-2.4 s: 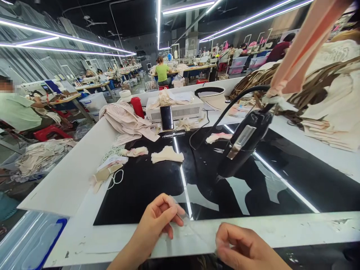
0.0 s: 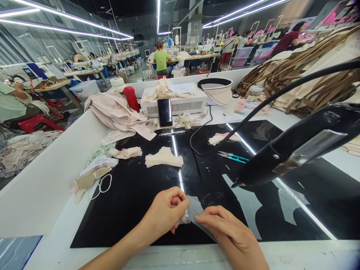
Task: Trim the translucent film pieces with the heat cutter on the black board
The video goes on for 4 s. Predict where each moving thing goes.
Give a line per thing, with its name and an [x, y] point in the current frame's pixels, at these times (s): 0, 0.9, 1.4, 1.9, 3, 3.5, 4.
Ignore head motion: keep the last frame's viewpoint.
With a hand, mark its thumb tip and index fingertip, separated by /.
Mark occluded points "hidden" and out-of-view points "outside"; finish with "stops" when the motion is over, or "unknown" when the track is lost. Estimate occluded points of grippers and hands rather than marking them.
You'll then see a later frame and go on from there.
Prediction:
translucent film piece: [194, 210] [193, 211] [194, 210] [195, 210] [205, 215] [207, 216] [208, 219]
black corded heat cutter: [298, 149] [298, 149] [298, 149] [298, 149] [298, 149] [277, 153] [248, 170]
left hand: [192, 202]/[187, 206] [181, 205]/[184, 211] [185, 207]/[189, 210] [186, 206]/[191, 205] [199, 218]/[200, 209] [203, 220]/[202, 210] [204, 221]/[203, 210]
right hand: [208, 221]/[194, 222] [211, 219]/[196, 203] [212, 215]/[198, 200] [211, 215]/[198, 201] [240, 213]/[237, 204] [252, 177]/[253, 146] [221, 183]/[230, 162]

